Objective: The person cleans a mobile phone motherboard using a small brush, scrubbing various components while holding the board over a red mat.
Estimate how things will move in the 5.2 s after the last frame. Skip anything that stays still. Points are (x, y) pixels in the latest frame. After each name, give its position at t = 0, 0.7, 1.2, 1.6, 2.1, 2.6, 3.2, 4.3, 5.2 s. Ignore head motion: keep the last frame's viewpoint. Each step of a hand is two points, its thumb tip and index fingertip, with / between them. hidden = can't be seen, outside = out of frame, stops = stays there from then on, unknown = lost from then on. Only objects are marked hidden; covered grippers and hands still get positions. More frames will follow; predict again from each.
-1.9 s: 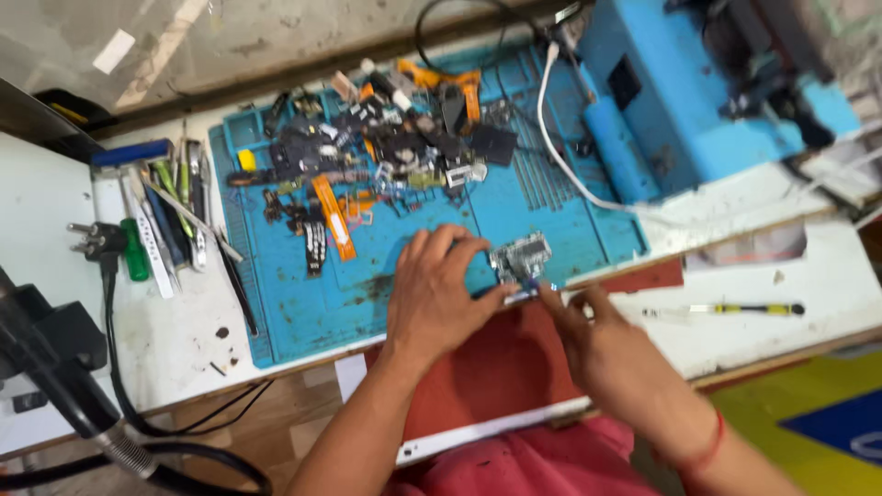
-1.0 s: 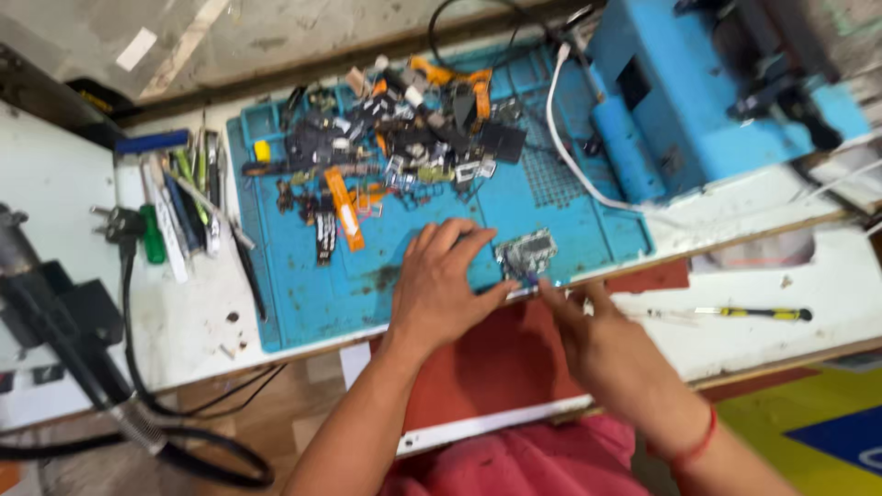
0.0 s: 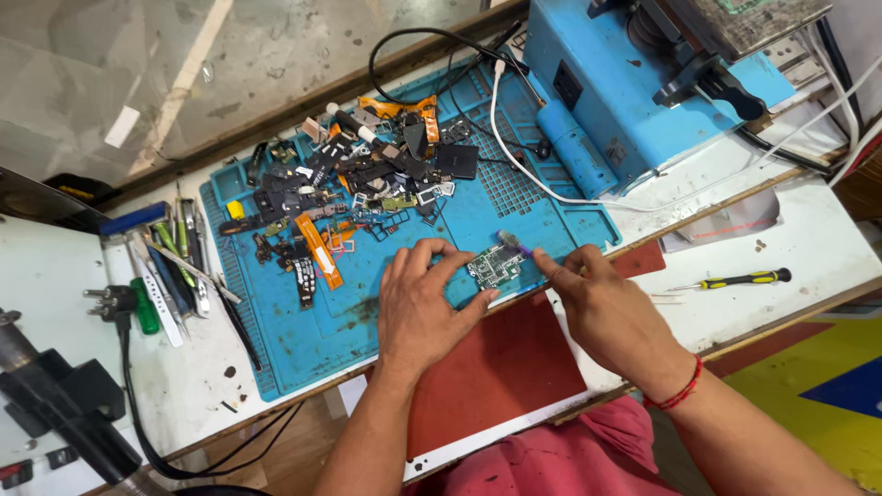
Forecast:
small green phone motherboard: (495, 265) (497, 254) (477, 263) (476, 266) (466, 254) (467, 250) (472, 266) stops
small purple-handled brush: (525, 252) (526, 273) (549, 279) (529, 289) (491, 250) (516, 281) (489, 259) (503, 287) (508, 263)
left hand: (494, 301)/(474, 263) (494, 290)/(473, 250) (480, 285)/(475, 230) (490, 291)/(463, 241) (492, 285)/(455, 235) (482, 274)/(446, 226) (489, 300)/(451, 245) (462, 287)/(475, 234) (483, 296)/(450, 272)
right hand: (570, 295)/(540, 252) (576, 315)/(535, 272) (582, 323)/(561, 282) (562, 334)/(537, 294) (530, 287)/(503, 252) (553, 319)/(519, 277) (535, 296)/(495, 259) (543, 323)/(507, 286) (549, 304)/(518, 267)

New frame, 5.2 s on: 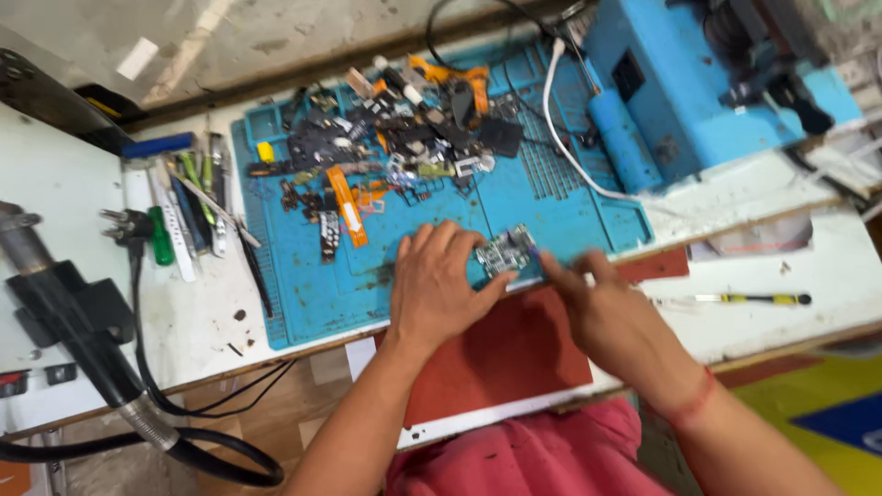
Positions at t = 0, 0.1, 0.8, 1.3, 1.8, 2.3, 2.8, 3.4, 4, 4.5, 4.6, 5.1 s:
small green phone motherboard: (504, 251) (502, 253) (504, 249) (508, 246) (511, 245) (512, 243) (512, 243) (506, 244) (508, 238) (509, 243) (513, 238) (514, 236)
small purple-handled brush: (536, 251) (523, 241) (535, 238) (539, 236) (547, 237) (532, 262) (512, 268) (533, 231) (529, 257) (538, 229) (517, 260) (520, 266)
left hand: (508, 280)/(479, 250) (510, 279)/(479, 251) (504, 283)/(481, 243) (504, 282)/(481, 245) (510, 281)/(483, 240) (502, 276)/(482, 233) (500, 274)/(482, 234) (500, 292)/(498, 283) (501, 291)/(496, 274) stops
right hand: (571, 298)/(546, 257) (569, 293)/(536, 251) (563, 286)/(547, 240) (573, 290)/(552, 245) (591, 287)/(559, 241) (549, 304)/(535, 257) (546, 313)/(522, 275) (575, 278)/(544, 235) (564, 295)/(537, 255) (577, 270)/(550, 229) (547, 305)/(523, 262) (567, 306)/(524, 261)

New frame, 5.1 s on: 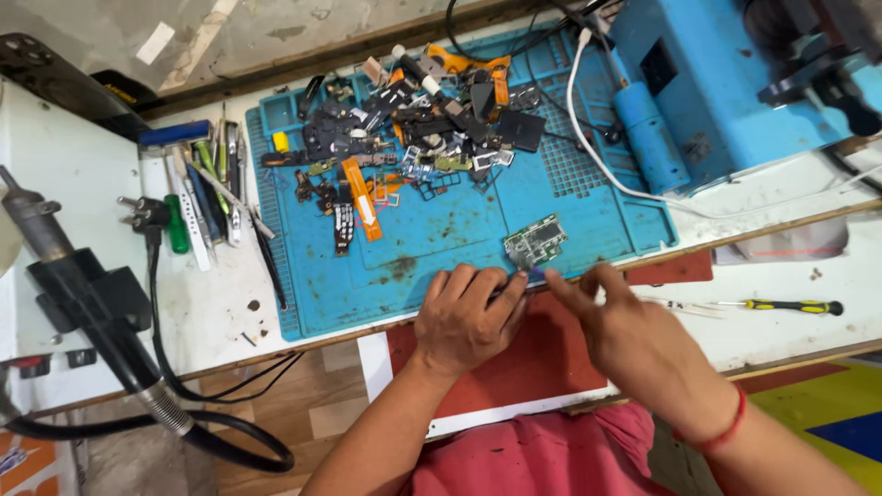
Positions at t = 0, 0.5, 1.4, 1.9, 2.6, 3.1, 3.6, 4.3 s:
small purple-handled brush: (540, 271) (531, 258) (548, 264) (567, 237) (562, 259) (548, 275) (553, 265) (537, 266)
right hand: (588, 314)/(545, 267) (572, 303)/(541, 260) (589, 306)/(554, 264) (615, 286)/(580, 241) (597, 312)/(570, 253) (603, 333)/(560, 272) (591, 314)/(556, 258) (577, 316)/(548, 274)

